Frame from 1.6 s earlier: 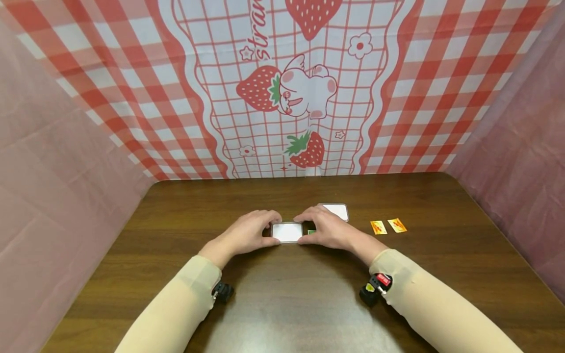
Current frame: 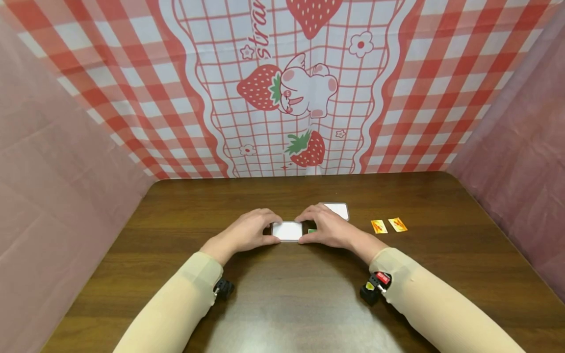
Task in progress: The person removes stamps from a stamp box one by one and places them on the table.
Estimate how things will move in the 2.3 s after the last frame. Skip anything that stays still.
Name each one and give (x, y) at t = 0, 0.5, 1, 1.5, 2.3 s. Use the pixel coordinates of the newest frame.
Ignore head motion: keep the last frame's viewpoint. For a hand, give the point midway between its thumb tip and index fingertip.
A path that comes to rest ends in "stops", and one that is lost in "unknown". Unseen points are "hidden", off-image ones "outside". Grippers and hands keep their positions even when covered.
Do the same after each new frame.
clear plastic box lid: (288, 230) (288, 230) (288, 227) (289, 216) (290, 213)
small white stamp box: (288, 232) (288, 232) (288, 229) (289, 218) (290, 214)
left hand: (287, 231) (286, 232) (286, 228) (286, 218) (288, 214)
right hand: (301, 230) (301, 231) (302, 227) (302, 216) (304, 212)

